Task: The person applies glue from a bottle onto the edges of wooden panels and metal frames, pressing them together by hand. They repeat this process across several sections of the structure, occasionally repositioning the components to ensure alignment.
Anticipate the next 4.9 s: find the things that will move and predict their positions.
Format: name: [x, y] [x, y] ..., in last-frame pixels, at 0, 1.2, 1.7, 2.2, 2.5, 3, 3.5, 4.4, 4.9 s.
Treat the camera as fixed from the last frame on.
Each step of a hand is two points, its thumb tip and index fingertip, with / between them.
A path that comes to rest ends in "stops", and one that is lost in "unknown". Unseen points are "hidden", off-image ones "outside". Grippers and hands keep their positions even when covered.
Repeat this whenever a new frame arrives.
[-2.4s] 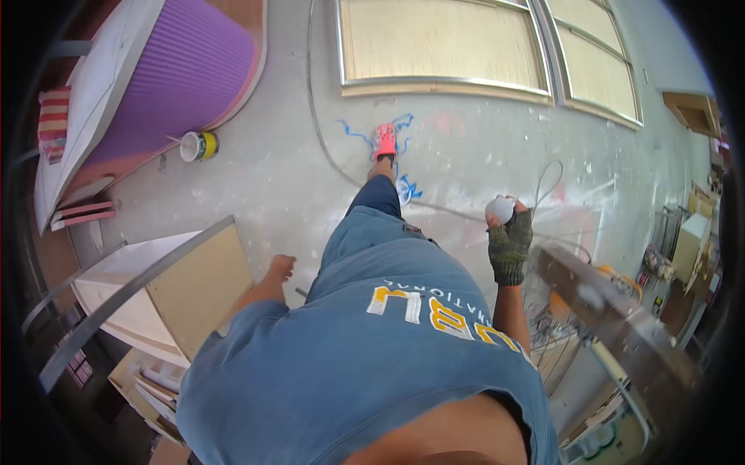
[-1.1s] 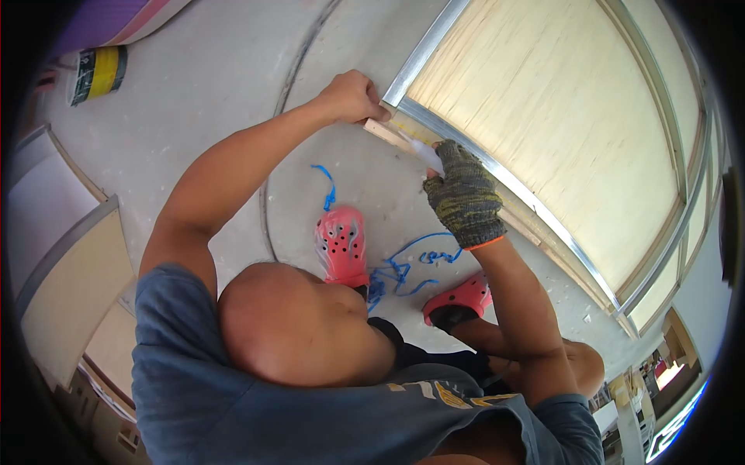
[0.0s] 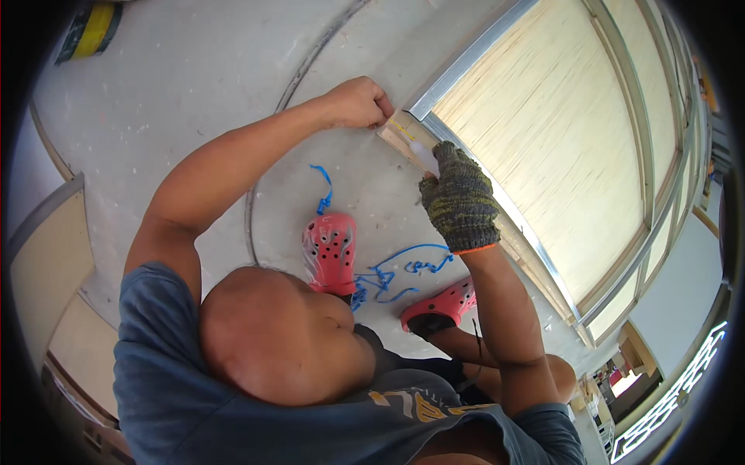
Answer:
small white glue bottle: [425, 156] [423, 154] [422, 153] [422, 154] [423, 154] [424, 152] [462, 197] [498, 229] [495, 225]
right hand: [429, 177]/[437, 155] [425, 176]/[435, 152] [424, 173]/[436, 150] [424, 173]/[435, 151] [424, 172]/[435, 152] [425, 172]/[436, 153] [457, 212]/[466, 193] [495, 242]/[502, 228] [491, 239]/[500, 225]

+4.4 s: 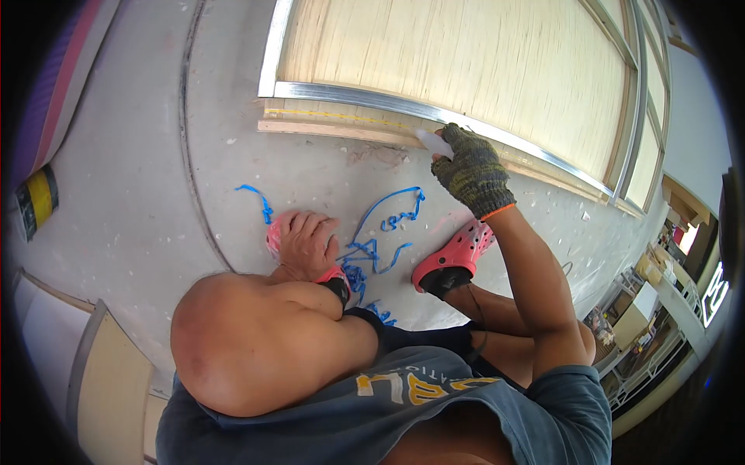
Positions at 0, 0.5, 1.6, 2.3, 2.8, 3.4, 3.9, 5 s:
small white glue bottle: [434, 143] [430, 140] [536, 187] [508, 165] [506, 164] [537, 179] [552, 195] [547, 186]
right hand: [438, 158]/[440, 139] [434, 157]/[438, 137] [537, 201]/[535, 183] [513, 177]/[512, 161] [513, 178]/[510, 158] [535, 191]/[536, 176] [550, 203]/[553, 192] [548, 197]/[550, 186]

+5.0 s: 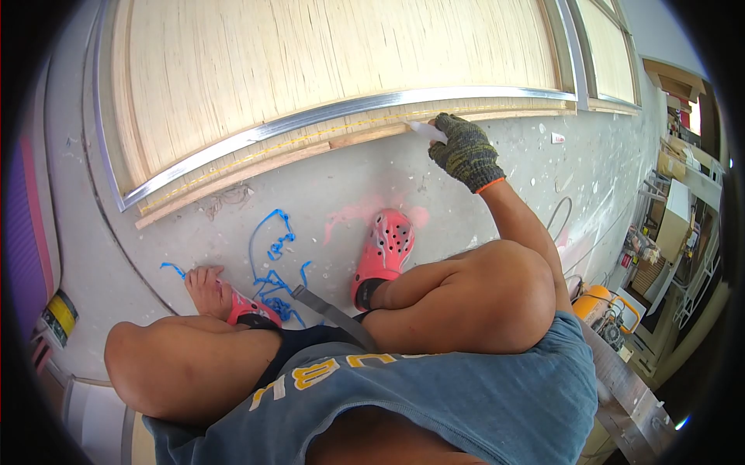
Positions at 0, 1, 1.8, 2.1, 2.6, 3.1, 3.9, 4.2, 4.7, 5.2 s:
small white glue bottle: [428, 131] [463, 130] [497, 127] [498, 126] [501, 126] [533, 128] [538, 123] [539, 122] [550, 127] [561, 133]
left hand: [224, 283]/[219, 269] [225, 283]/[220, 269] [225, 283]/[220, 269] [225, 283]/[220, 269] [225, 283]/[220, 269] [224, 283]/[220, 269] [224, 283]/[220, 269] [224, 284]/[220, 268] [226, 284]/[220, 268] [171, 287]/[170, 266]
right hand: [435, 145]/[435, 130] [460, 140]/[464, 128] [496, 139]/[504, 129] [496, 137]/[505, 127] [499, 136]/[506, 128] [528, 136]/[535, 132] [534, 129]/[544, 127] [535, 127]/[546, 124] unknown

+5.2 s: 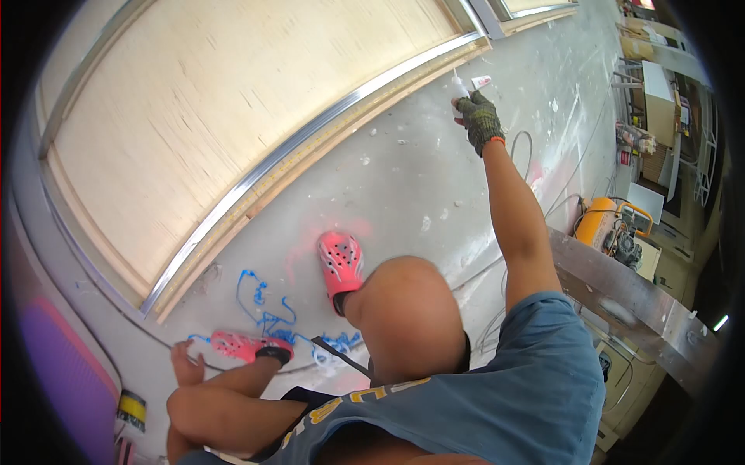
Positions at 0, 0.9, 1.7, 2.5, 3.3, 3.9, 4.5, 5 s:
small white glue bottle: [461, 90] [540, 62] [491, 42] [487, 42] [504, 47] [500, 43] [497, 42] [523, 50]
left hand: [198, 354]/[190, 341] [621, 154]/[608, 150] [597, 127]/[585, 125] [596, 126]/[585, 125] [596, 131]/[585, 131] [595, 132]/[584, 130] [595, 131]/[584, 129] [517, 44]/[508, 32]
right hand: [454, 98]/[457, 94] [543, 68]/[537, 60] [499, 48]/[490, 38] [497, 48]/[487, 39] [511, 50]/[503, 41] [509, 49]/[502, 39] [505, 47]/[498, 37] [526, 55]/[521, 50]

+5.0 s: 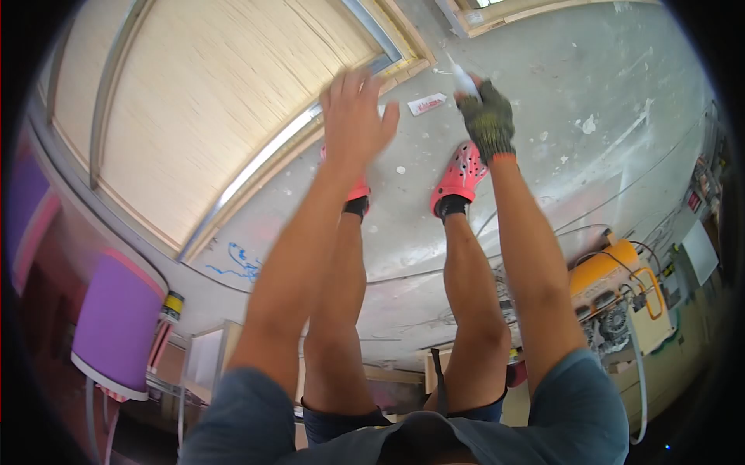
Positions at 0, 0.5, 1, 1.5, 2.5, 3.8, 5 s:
small white glue bottle: [464, 81] [485, 192] [514, 188] [511, 185] [514, 142] [551, 156] [559, 165]
left hand: [394, 108]/[384, 83] [399, 70]/[414, 53] [398, 73]/[421, 57] [397, 74]/[421, 58] [393, 70]/[413, 59] [429, 94]/[423, 56] [441, 94]/[419, 60]
right hand: [459, 96]/[466, 78] [474, 198]/[487, 176] [500, 196]/[518, 172] [497, 192]/[514, 168] [498, 148]/[514, 125] [544, 158]/[549, 143] [556, 163]/[558, 157]

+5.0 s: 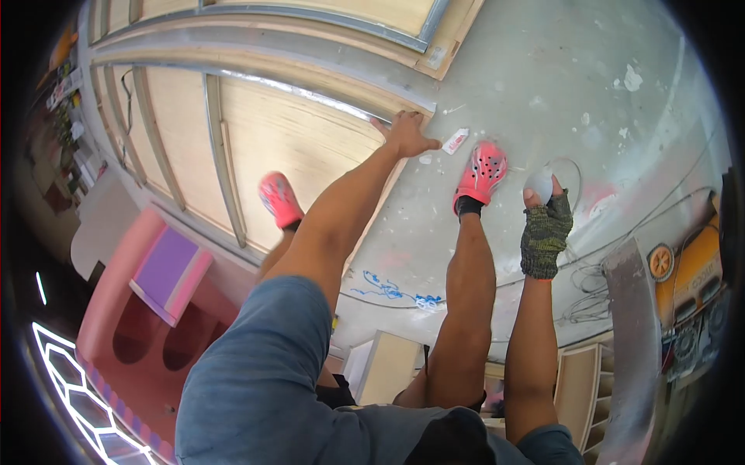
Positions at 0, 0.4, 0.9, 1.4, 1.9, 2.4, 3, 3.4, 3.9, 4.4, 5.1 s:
small white glue bottle: [539, 186] [483, 234] [379, 209] [409, 168] [412, 165] [411, 158] [413, 157] [411, 153] stops
left hand: [439, 145]/[418, 118] [352, 148]/[359, 124] [379, 104]/[403, 92] [428, 118]/[433, 120] [429, 120]/[434, 125] [429, 126]/[439, 136] [401, 114]/[412, 117] [375, 103]/[386, 106] [359, 104]/[362, 102] [342, 148]/[340, 138] [340, 149]/[338, 139]
right hand: [528, 189]/[543, 173] [463, 224]/[497, 214] [373, 206]/[393, 199] [400, 172]/[413, 165] [403, 169]/[415, 161] [403, 166]/[415, 158] [405, 164]/[418, 157] [403, 160]/[417, 153] [399, 155]/[414, 152] [404, 155]/[415, 146] [406, 159]/[419, 152]

